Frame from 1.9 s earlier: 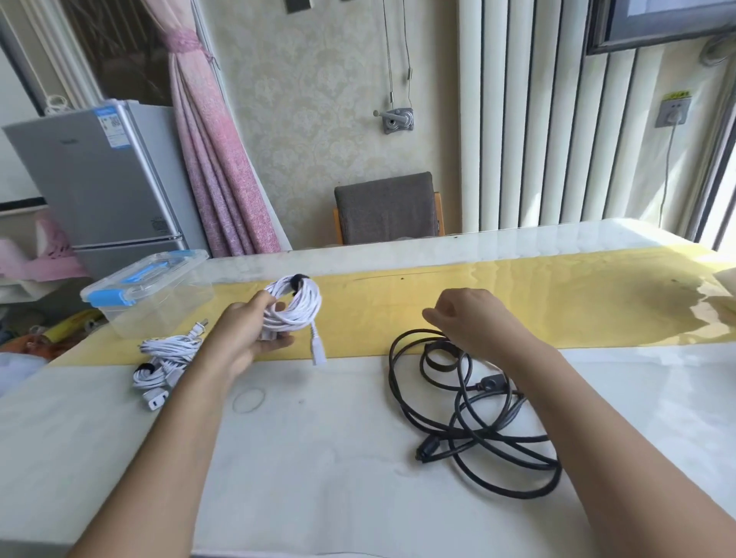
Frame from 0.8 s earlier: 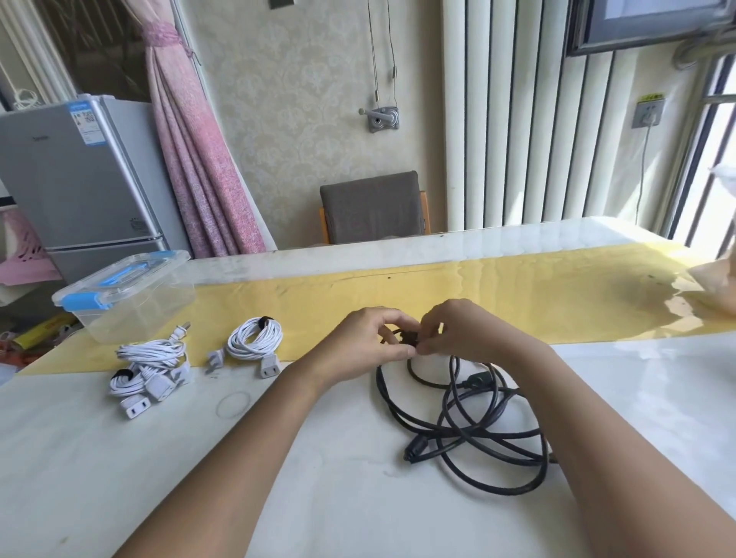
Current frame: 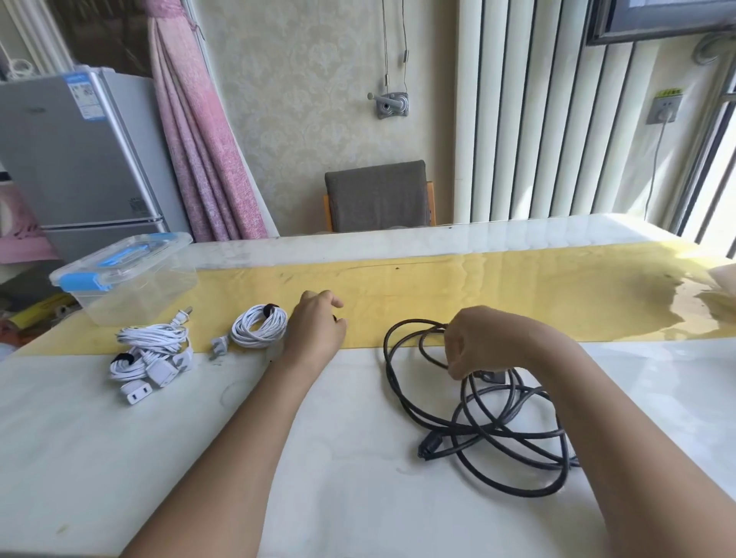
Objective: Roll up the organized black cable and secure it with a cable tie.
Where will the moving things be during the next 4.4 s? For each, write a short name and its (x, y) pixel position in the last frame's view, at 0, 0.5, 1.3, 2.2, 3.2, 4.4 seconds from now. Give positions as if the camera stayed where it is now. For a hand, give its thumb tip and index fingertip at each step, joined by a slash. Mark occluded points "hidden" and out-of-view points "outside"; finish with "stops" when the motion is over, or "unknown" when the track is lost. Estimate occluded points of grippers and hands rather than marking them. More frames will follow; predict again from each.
long black cable: (477, 412) (482, 351) (433, 344) (452, 354) (491, 308) (497, 365)
black cable tie loop: (359, 324) (321, 321) stops
left hand: (346, 315)/(346, 303) (393, 258)/(398, 279) (345, 224)/(354, 252) (362, 306)/(369, 302) (340, 163)/(340, 205) (330, 172)/(351, 172)
right hand: (450, 369)/(455, 366) (490, 261)/(467, 241) (408, 295)/(415, 319) (524, 220)/(525, 250) (553, 79)/(550, 66) (567, 179)/(559, 201)

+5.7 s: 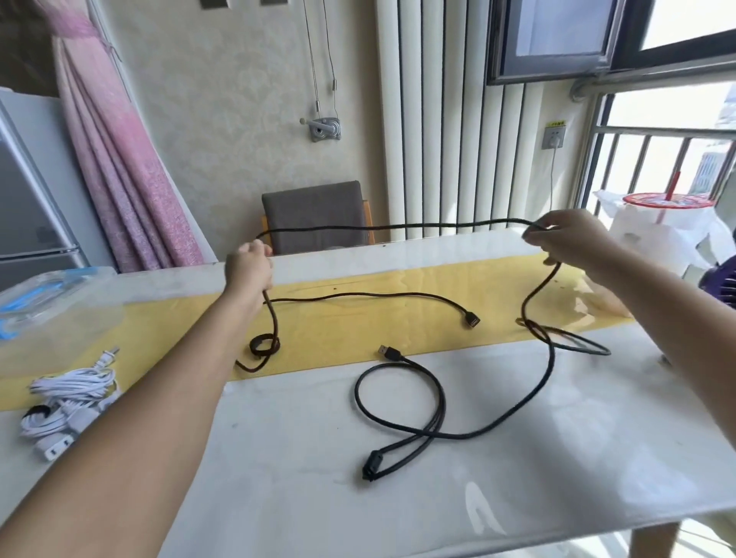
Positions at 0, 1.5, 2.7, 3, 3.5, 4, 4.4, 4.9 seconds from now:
long black cable: (443, 334) (429, 320) (401, 350) (398, 342) (382, 343) (376, 341) (367, 349) (399, 350)
left hand: (255, 243)/(271, 253) (241, 308)/(227, 333) (268, 342)/(272, 329) (279, 336)/(280, 325) (341, 288)/(346, 277) (294, 237)/(309, 243) (300, 261)/(285, 282) (348, 364)/(354, 393)
right hand: (526, 232)/(525, 237) (534, 206)/(536, 245) (454, 318)/(456, 316) (448, 310)/(439, 303) (336, 286)/(343, 258) (310, 331)/(288, 329) (313, 319)/(336, 347) (431, 237)/(437, 288)

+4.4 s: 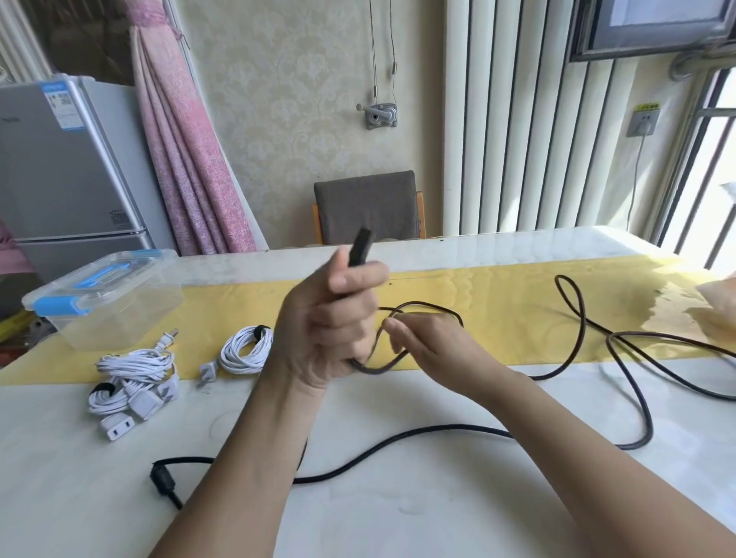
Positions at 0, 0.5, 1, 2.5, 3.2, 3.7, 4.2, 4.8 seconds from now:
long black cable: (449, 362) (477, 363) (464, 357) (462, 380) (433, 376) (461, 368) (440, 371) (411, 380)
left hand: (381, 255)/(364, 279) (415, 374)/(420, 407) (387, 307)/(393, 319) (382, 297)/(392, 310) (351, 265)/(371, 275) (405, 339)/(415, 385) (366, 285)/(375, 315) (335, 250)/(339, 271)
right hand: (381, 320)/(401, 353) (524, 232)/(527, 293) (461, 235)/(439, 263) (424, 280)/(426, 296) (367, 384)/(366, 386) (421, 320)/(423, 321) (398, 301)/(416, 308) (361, 367)/(367, 378)

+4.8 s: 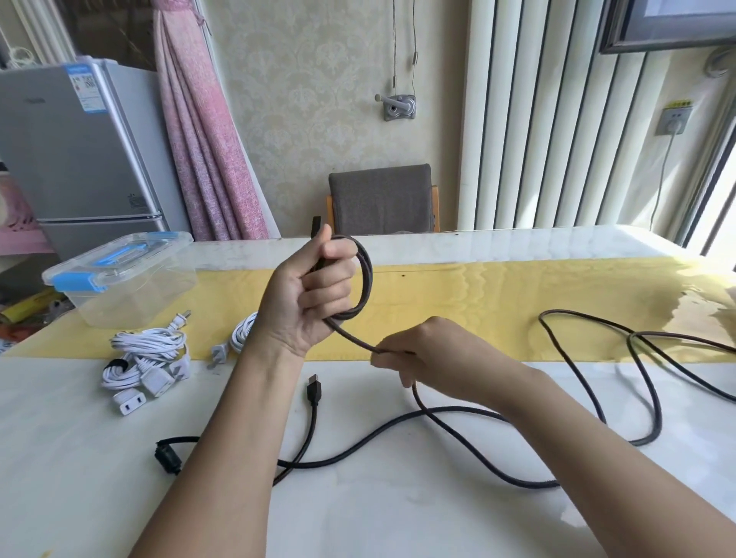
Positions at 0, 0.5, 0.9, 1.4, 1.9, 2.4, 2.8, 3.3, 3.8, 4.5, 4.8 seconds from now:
long black cable: (425, 368) (438, 358) (436, 356) (411, 367) (400, 344) (416, 353) (407, 341) (371, 347) (383, 331) (380, 323) (376, 312)
left hand: (352, 232)/(356, 253) (391, 305)/(384, 350) (414, 292)/(421, 318) (357, 236)/(390, 272) (396, 274)/(394, 290) (428, 359)/(421, 388) (414, 293)/(416, 332) (352, 256)/(369, 268) (386, 282)/(392, 299) (393, 283)/(397, 316) (380, 261)/(390, 285)
right hand: (374, 354)/(379, 365) (475, 283)/(513, 279) (479, 235)/(445, 249) (378, 327)/(349, 341) (400, 349)/(398, 357) (503, 294)/(508, 312) (471, 272)/(479, 293) (373, 366)/(341, 360) (432, 333)/(431, 343) (476, 250)/(449, 245) (446, 258)/(423, 240)

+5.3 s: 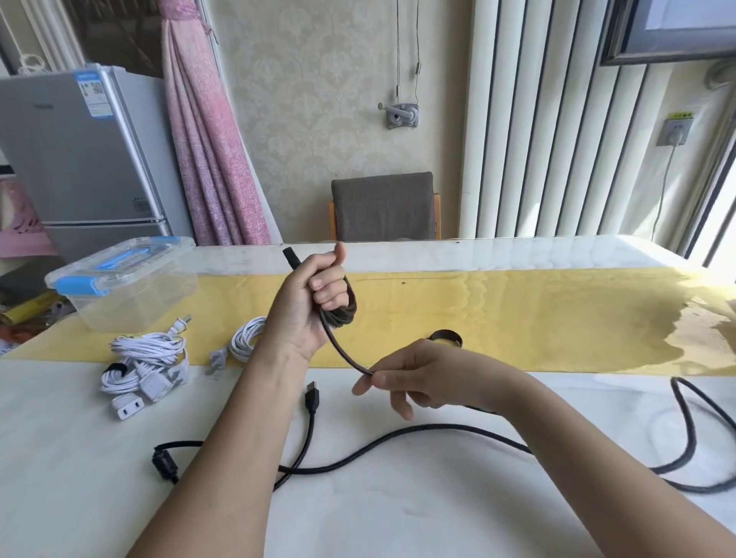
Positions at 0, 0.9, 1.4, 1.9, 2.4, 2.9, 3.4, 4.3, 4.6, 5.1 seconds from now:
long black cable: (343, 322) (383, 349) (357, 333) (354, 331) (390, 354) (348, 335) (341, 309) (354, 333) (367, 332) (346, 314)
left hand: (344, 258)/(353, 252) (410, 305)/(404, 338) (356, 260)/(373, 287) (363, 314)/(372, 330) (425, 352)/(417, 378) (342, 248)/(349, 286) (352, 254)/(340, 267) (384, 317)/(390, 357) (390, 283)/(411, 330) (348, 263)/(372, 273)
right hand: (371, 374)/(354, 391) (449, 279)/(436, 302) (380, 349)/(358, 357) (452, 322)/(448, 343) (452, 297)/(463, 324) (387, 329)/(362, 360) (373, 385)/(365, 405) (463, 261)/(409, 271) (436, 275)/(385, 284) (358, 351)/(360, 384)

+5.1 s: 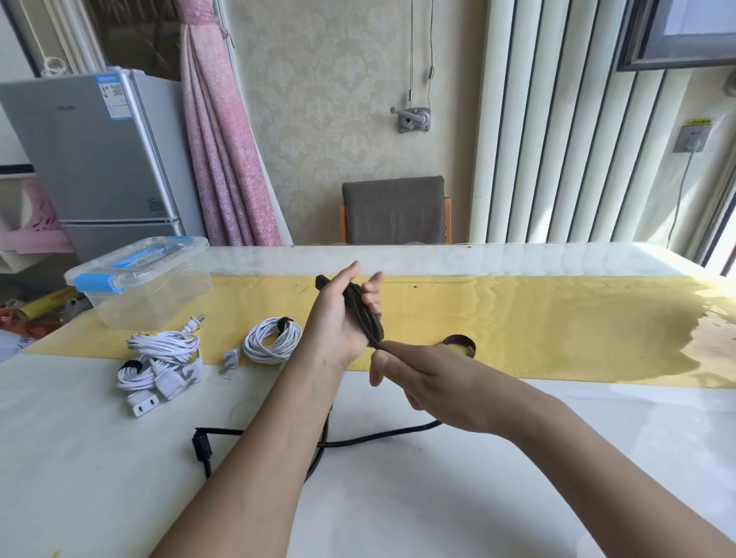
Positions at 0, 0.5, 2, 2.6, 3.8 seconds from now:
long black cable: (361, 316) (357, 307) (357, 315) (365, 337) (367, 309)
left hand: (363, 265)/(386, 277) (367, 276)/(363, 274) (360, 261)/(381, 274) (390, 301)/(382, 345) (377, 261)/(377, 270)
right hand: (375, 354)/(375, 388) (399, 342)/(450, 364) (382, 369)/(354, 377) (440, 301)/(444, 335) (379, 357)/(363, 375)

